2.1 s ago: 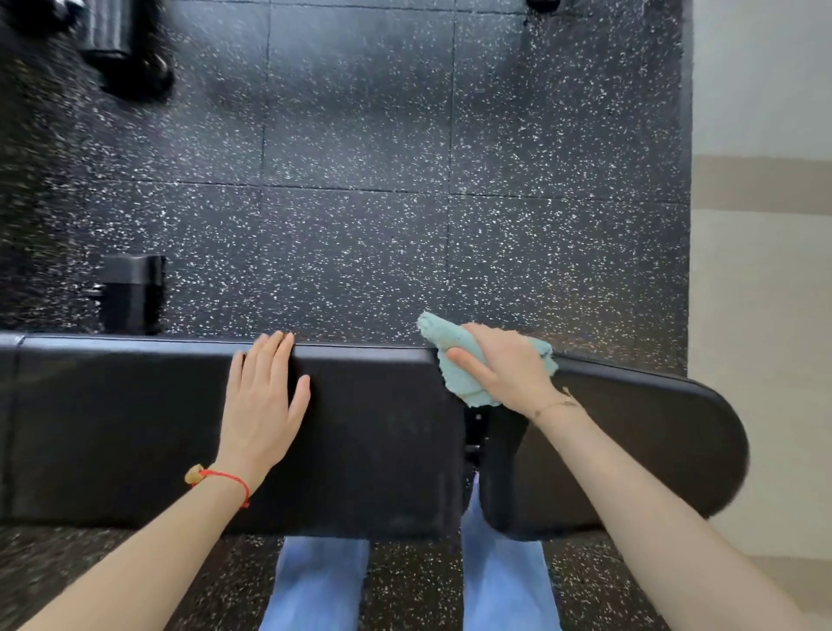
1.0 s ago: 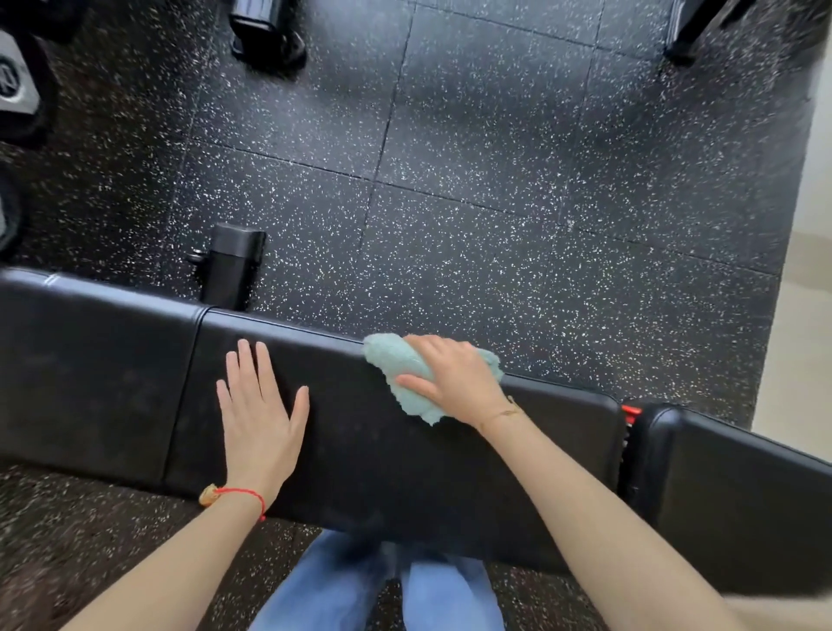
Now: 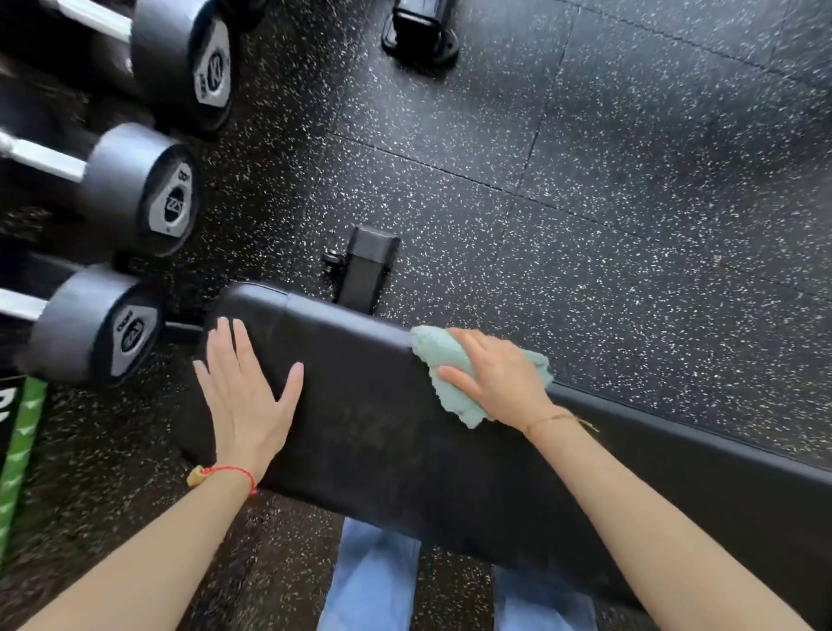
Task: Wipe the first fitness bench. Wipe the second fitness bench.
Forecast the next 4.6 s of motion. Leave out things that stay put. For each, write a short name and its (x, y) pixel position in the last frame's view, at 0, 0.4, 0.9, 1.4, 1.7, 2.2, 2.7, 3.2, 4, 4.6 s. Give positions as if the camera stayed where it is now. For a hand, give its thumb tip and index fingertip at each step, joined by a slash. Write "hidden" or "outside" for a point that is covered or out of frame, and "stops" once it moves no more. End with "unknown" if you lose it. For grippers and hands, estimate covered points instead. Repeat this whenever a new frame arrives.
light green cleaning cloth: (471, 371) (371, 339) (270, 311) (364, 338) (508, 385) (781, 480) outside outside hidden hidden
left hand: (293, 365)/(237, 329) (288, 371)/(232, 325) (288, 371)/(234, 330) (341, 390)/(288, 343) (444, 410)/(395, 357) (644, 464)/(595, 412) (754, 534)/(733, 475) outside unknown
right hand: (438, 367)/(447, 329) (342, 336)/(353, 298) (245, 310)/(256, 273) (333, 336)/(349, 301) (486, 385)/(487, 346) (765, 475)/(746, 436) outside outside unknown

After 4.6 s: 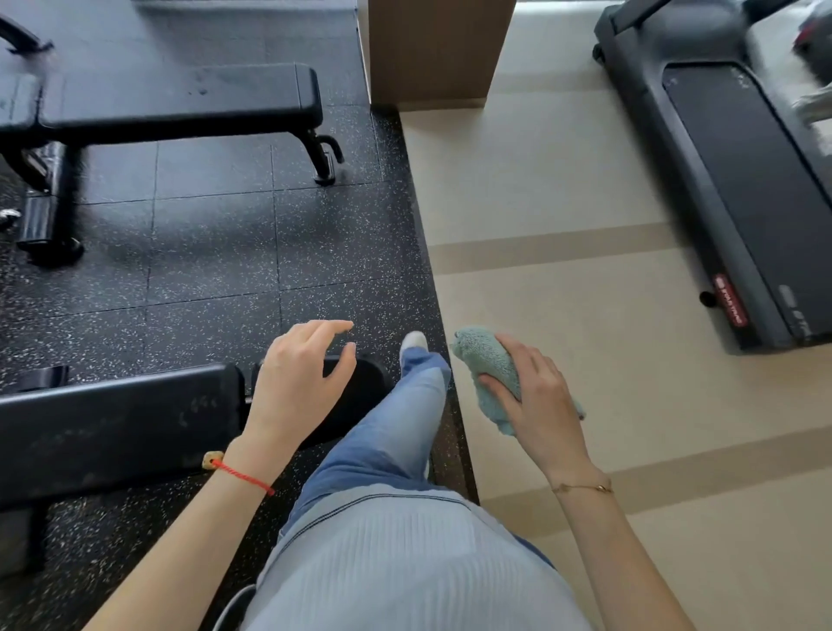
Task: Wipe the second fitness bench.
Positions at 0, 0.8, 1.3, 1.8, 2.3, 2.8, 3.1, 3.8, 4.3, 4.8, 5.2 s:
light green cleaning cloth: (501, 377) (368, 57) outside outside (258, 58) (260, 77) (246, 91) (247, 69) (240, 72) (252, 74) (277, 69)
left hand: (347, 349)/(346, 329) (258, 72)/(255, 62) outside outside (214, 76)/(211, 68) (213, 85)/(205, 71) (206, 88)/(198, 76) (205, 89)/(197, 75) (205, 90)/(197, 77) (205, 89)/(198, 77) (213, 87)/(205, 73)
right hand: (483, 377)/(498, 339) (357, 59)/(358, 34) outside outside (251, 59)/(253, 51) (248, 77)/(247, 68) (237, 96)/(231, 84) (233, 69)/(232, 55) (227, 74)/(225, 59) (238, 77)/(236, 63) (264, 67)/(266, 54)

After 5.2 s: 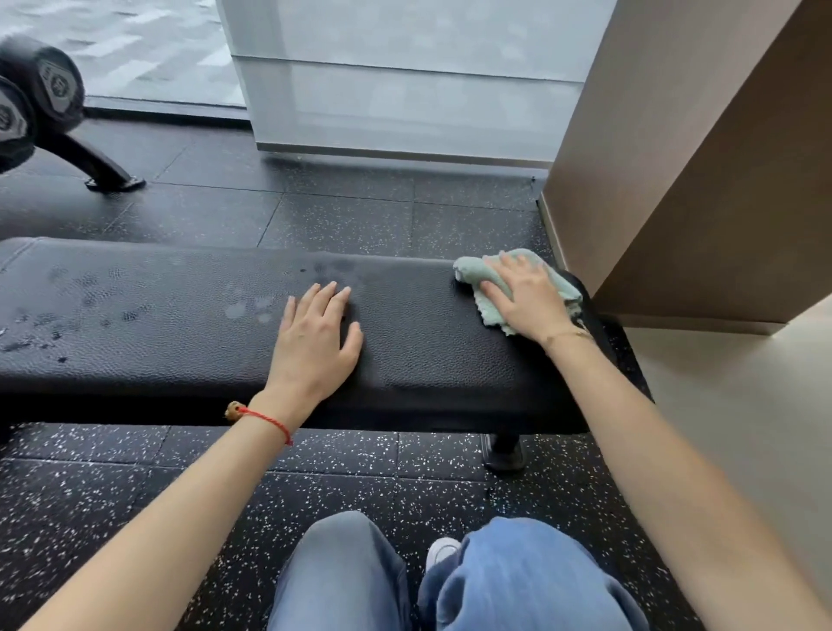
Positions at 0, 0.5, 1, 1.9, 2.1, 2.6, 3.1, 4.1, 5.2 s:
light green cleaning cloth: (512, 288) (551, 288) (481, 310) (384, 378) (460, 392) (465, 384) (473, 384) (563, 377) (567, 295)
left hand: (354, 322)/(343, 285) (423, 327)/(418, 289) (336, 327)/(328, 290) (298, 330)/(284, 294) (298, 329)/(285, 293) (299, 329)/(285, 292) (298, 330)/(284, 293) (394, 335)/(383, 298) (511, 331)/(496, 292)
right hand: (485, 283)/(490, 253) (524, 278)/(529, 253) (455, 316)/(449, 280) (355, 406)/(351, 351) (432, 416)/(427, 357) (437, 418)/(439, 349) (438, 419)/(443, 345) (526, 384)/(544, 329) (564, 288)/(573, 276)

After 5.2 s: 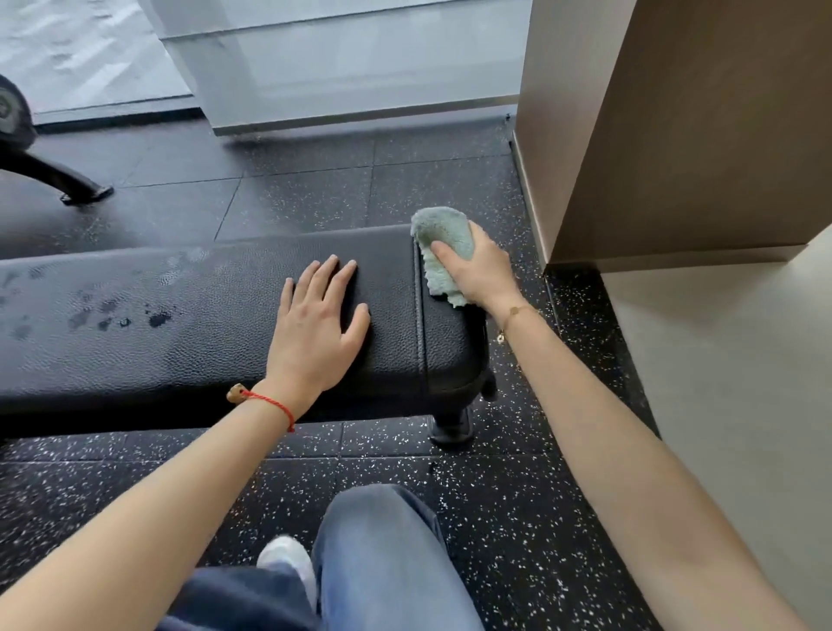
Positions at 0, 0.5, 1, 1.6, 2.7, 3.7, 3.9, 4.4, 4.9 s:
light green cleaning cloth: (446, 251) (451, 252) (450, 262) (416, 294) (131, 285) (71, 290) (59, 341) (112, 356) (172, 330)
left hand: (361, 303)/(348, 260) (363, 305)/(350, 263) (363, 304)/(349, 261) (323, 297)/(321, 261) outside outside outside outside outside
right hand: (431, 244)/(458, 227) (439, 245)/(456, 234) (435, 255)/(469, 229) (377, 295)/(396, 244) (93, 293)/(110, 250) (33, 308)/(46, 264) (25, 370)/(32, 316) (73, 376)/(98, 318) (136, 342)/(154, 292)

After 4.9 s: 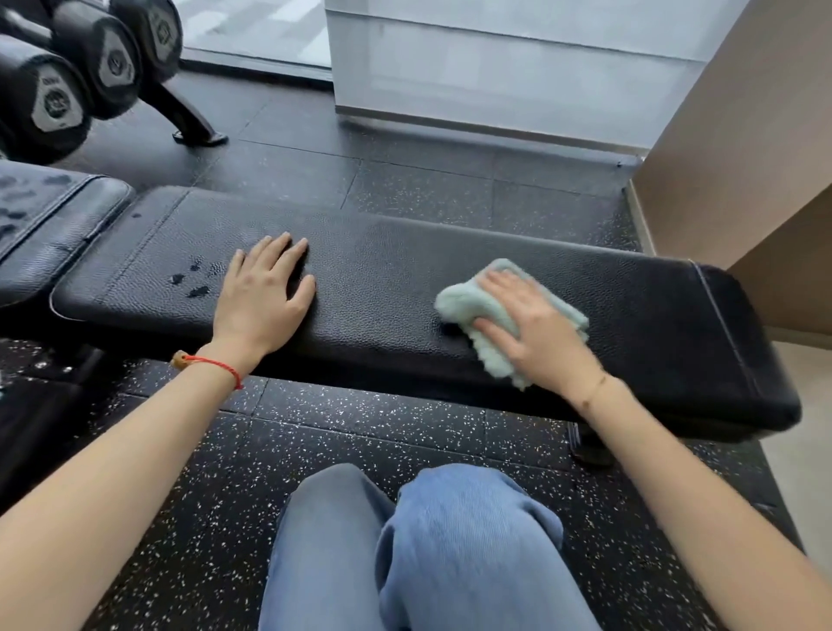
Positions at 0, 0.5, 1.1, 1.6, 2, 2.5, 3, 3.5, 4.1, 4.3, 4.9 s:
light green cleaning cloth: (508, 319) (518, 334) (426, 286) (380, 262) (297, 301) (256, 310) (257, 320) (277, 325) (401, 345) (479, 354) (352, 294)
left hand: (308, 276)/(300, 240) (309, 277)/(301, 239) (311, 276)/(303, 238) (299, 272)/(298, 234) (172, 266)/(175, 233) (151, 268)/(159, 232) (151, 268)/(159, 231) (195, 278)/(198, 238) (241, 286)/(246, 247) (243, 287)/(248, 249) (164, 271)/(163, 231)
right hand: (476, 322)/(482, 278) (484, 341)/(488, 294) (401, 293)/(400, 251) (354, 273)/(347, 232) (263, 319)/(260, 268) (220, 325)/(233, 271) (229, 361)/(235, 290) (247, 366)/(253, 295) (366, 384)/(381, 311) (425, 389)/(456, 315) (311, 280)/(343, 242)

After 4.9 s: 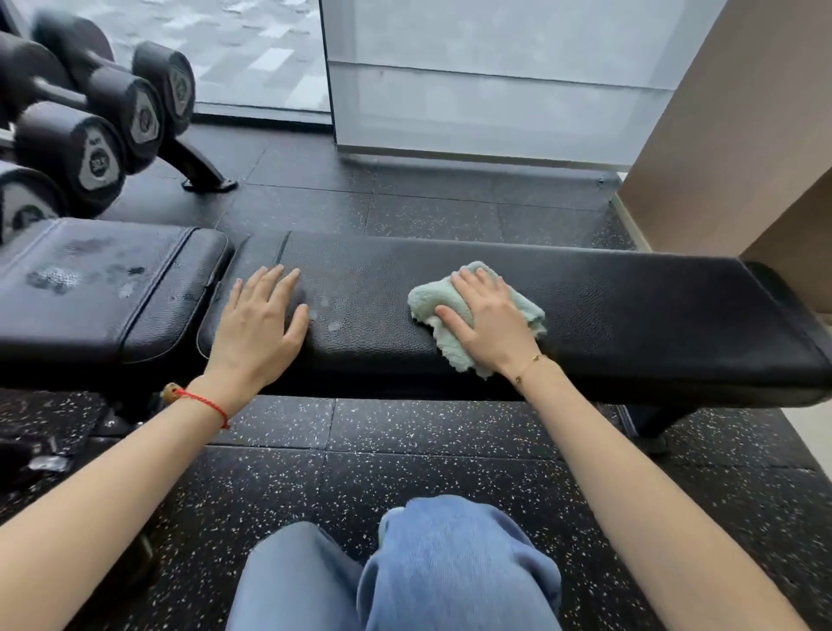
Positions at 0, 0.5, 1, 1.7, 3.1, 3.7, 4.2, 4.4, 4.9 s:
light green cleaning cloth: (473, 314) (403, 272) (370, 257) (282, 328) (357, 345) (377, 312) (312, 270) (244, 273) (315, 301)
left hand: (300, 310)/(291, 274) (257, 307)/(249, 278) (253, 304)/(246, 275) (169, 305)/(160, 274) stops
right hand: (439, 305)/(455, 268) (374, 267)/(383, 236) (341, 251)/(347, 223) (250, 348)/(237, 300) (331, 384)/(323, 323) (338, 319)/(345, 274) (278, 273)/(282, 238) (206, 285)/(207, 256) (282, 318)/(280, 272)

